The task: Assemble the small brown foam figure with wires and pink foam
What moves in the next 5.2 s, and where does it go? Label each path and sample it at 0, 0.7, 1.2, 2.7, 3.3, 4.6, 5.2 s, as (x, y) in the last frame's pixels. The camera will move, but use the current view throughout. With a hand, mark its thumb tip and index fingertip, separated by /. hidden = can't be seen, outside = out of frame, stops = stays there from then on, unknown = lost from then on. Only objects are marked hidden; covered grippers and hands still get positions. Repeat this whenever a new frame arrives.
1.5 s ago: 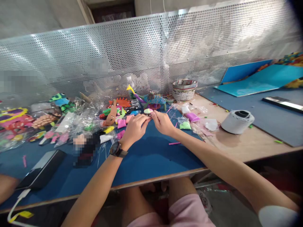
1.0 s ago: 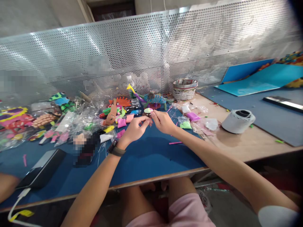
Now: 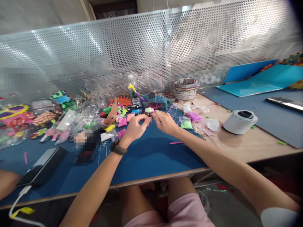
thin wire with brown foam tip: (154, 114) (163, 97) (160, 96) (161, 97) (157, 108) (164, 99) (165, 101)
left hand: (151, 118)/(148, 126) (149, 120)/(154, 116) (150, 118)/(153, 115) (150, 117)/(151, 119) (151, 120)/(152, 115) (149, 114)/(148, 118) (147, 117)/(149, 115)
right hand: (153, 116)/(154, 120) (156, 109)/(155, 117) (155, 110)/(154, 118) (154, 111)/(153, 118) (155, 110)/(154, 118) (154, 111)/(154, 119) (154, 111)/(152, 119)

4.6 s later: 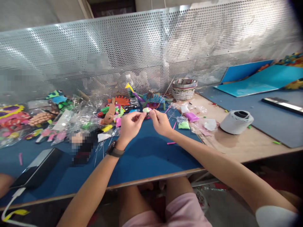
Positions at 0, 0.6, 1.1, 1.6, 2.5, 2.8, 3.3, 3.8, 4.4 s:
thin wire with brown foam tip: (161, 100) (162, 101) (154, 114) (154, 114) (152, 114) (152, 115) (151, 115) stops
left hand: (146, 115)/(146, 118) (144, 117)/(146, 115) (147, 116)/(147, 121) (144, 118)/(148, 113) (137, 116)/(141, 114) (139, 116)/(142, 115) (140, 117)/(142, 117) (140, 118)/(140, 120) (143, 119)/(144, 116)
right hand: (152, 112)/(152, 119) (151, 111)/(150, 120) (150, 114)/(147, 117) (149, 110)/(151, 120) (152, 108)/(155, 118) (151, 113)/(151, 112) (149, 117)/(149, 117) stops

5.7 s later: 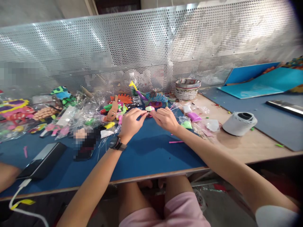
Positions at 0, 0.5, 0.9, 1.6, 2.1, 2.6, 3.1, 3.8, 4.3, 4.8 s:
left hand: (148, 115)/(147, 114) (148, 116)/(148, 112) (147, 116)/(149, 112) (146, 117)/(147, 116) (148, 114)/(147, 117) (147, 111)/(146, 117) (145, 114)/(147, 108) (148, 115)/(149, 121) (147, 116)/(149, 112) (148, 113)/(148, 118)

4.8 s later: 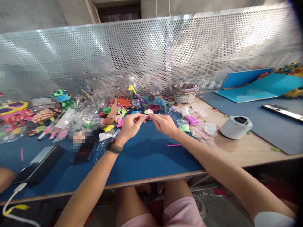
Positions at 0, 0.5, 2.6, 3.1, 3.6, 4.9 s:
left hand: (146, 116)/(146, 121) (146, 116)/(146, 115) (142, 115)/(144, 118) (142, 116)/(143, 118) (144, 117)/(146, 116) (148, 120)/(148, 125)

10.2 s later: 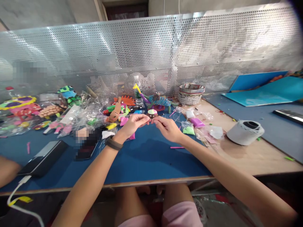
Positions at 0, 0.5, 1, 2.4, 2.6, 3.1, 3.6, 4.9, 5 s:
left hand: (150, 118)/(149, 123) (152, 123)/(155, 121) (152, 124)/(153, 125) (150, 127)/(151, 129) (150, 124)/(151, 126) (152, 122)/(153, 125) (150, 126)/(149, 130) (150, 121)/(151, 120) (150, 121)/(151, 120)

